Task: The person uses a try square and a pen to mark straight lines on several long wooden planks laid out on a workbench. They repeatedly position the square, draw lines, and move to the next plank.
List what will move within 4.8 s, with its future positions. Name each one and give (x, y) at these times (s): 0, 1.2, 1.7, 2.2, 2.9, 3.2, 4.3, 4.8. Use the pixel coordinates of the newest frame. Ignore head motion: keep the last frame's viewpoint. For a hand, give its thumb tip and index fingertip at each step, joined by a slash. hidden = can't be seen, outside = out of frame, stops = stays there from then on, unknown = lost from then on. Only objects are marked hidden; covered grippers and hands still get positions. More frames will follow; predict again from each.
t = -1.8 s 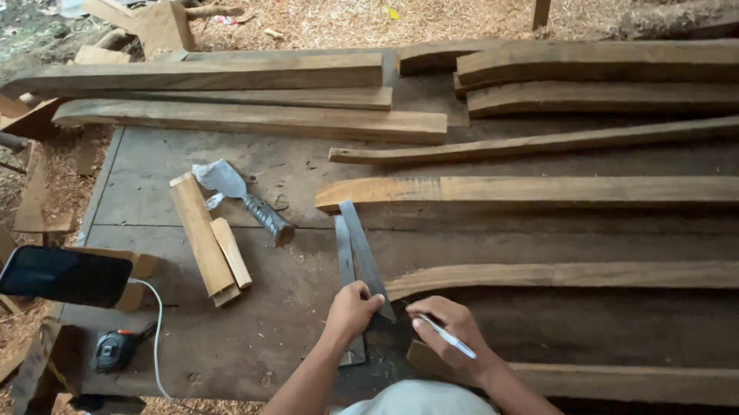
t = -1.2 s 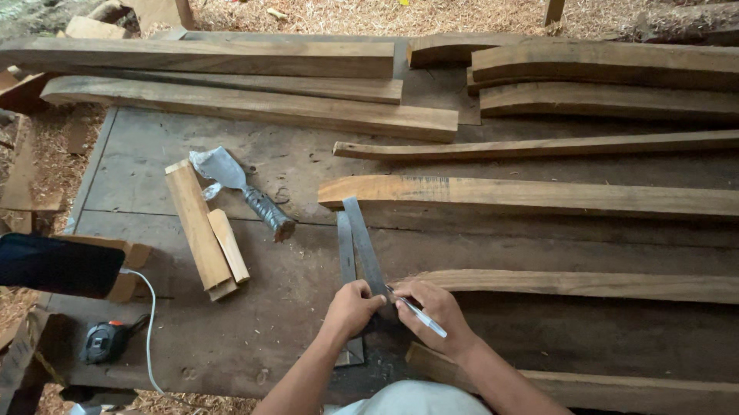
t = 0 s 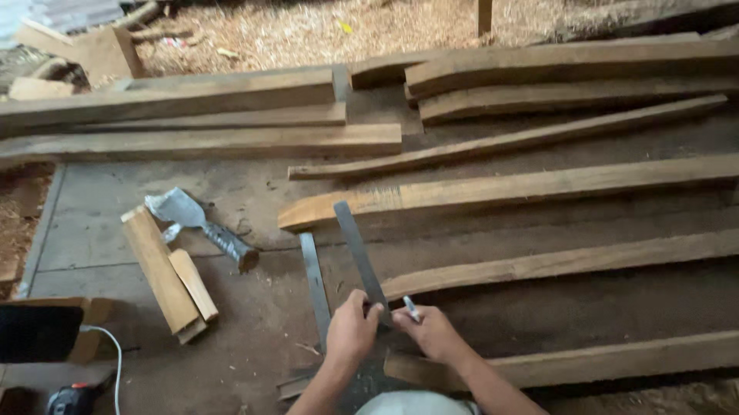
metal try square with dark handle: (364, 265) (370, 284) (374, 279) stops
white pen with black tip: (412, 309) (412, 313) (413, 312) (414, 312) (415, 312) (416, 313) (450, 329) (432, 330)
left hand: (378, 308)/(364, 305) (385, 358)/(385, 314) (376, 357)/(386, 313) stops
right hand: (397, 318)/(393, 322) (402, 327)/(403, 332) (403, 325)/(404, 331) (402, 325)/(401, 332) (402, 326)/(400, 332) (402, 325)/(400, 331) (423, 322)/(417, 318) (411, 322)/(407, 310)

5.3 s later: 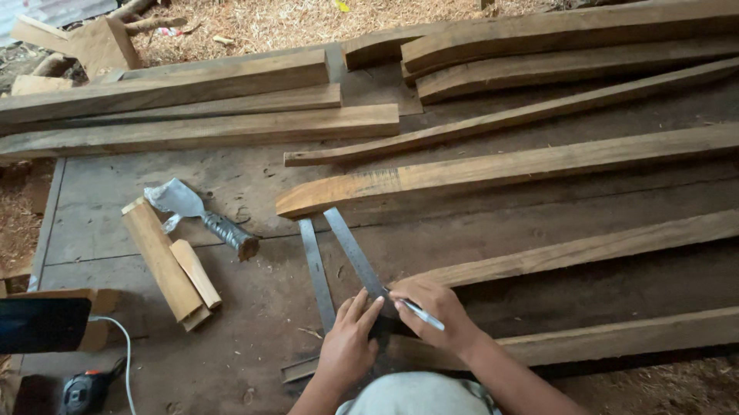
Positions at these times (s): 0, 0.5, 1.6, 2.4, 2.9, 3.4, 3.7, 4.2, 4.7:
metal try square with dark handle: (361, 263) (347, 275) (315, 273) stops
white pen with black tip: (420, 312) (515, 325) hidden hidden hidden hidden outside (614, 346) (607, 342)
long curved plank with orange face: (580, 250) (580, 250) (651, 231) (667, 240) stops
long curved grey-brown plank: (591, 340) (591, 340) (591, 340) (685, 314) (652, 307) (661, 294) (650, 274) (652, 299) (642, 299)
left hand: (370, 341)/(378, 297) (348, 354)/(350, 325) (375, 278)/(381, 251) (427, 349)/(441, 326) (420, 347)/(437, 315) (439, 355)/(443, 310) (426, 333)/(428, 296) (436, 330)/(443, 304) (432, 334)/(439, 312)
right hand: (400, 304)/(395, 292) (488, 307)/(482, 301) outside unknown

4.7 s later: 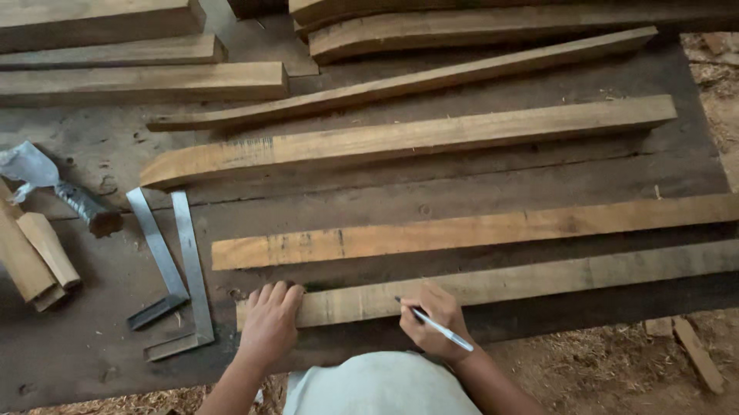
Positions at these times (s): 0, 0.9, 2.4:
white pen with black tip: (436, 326) (435, 333) (414, 263)
right hand: (405, 306)/(408, 302) (405, 310)/(406, 305) (387, 246)/(390, 242)

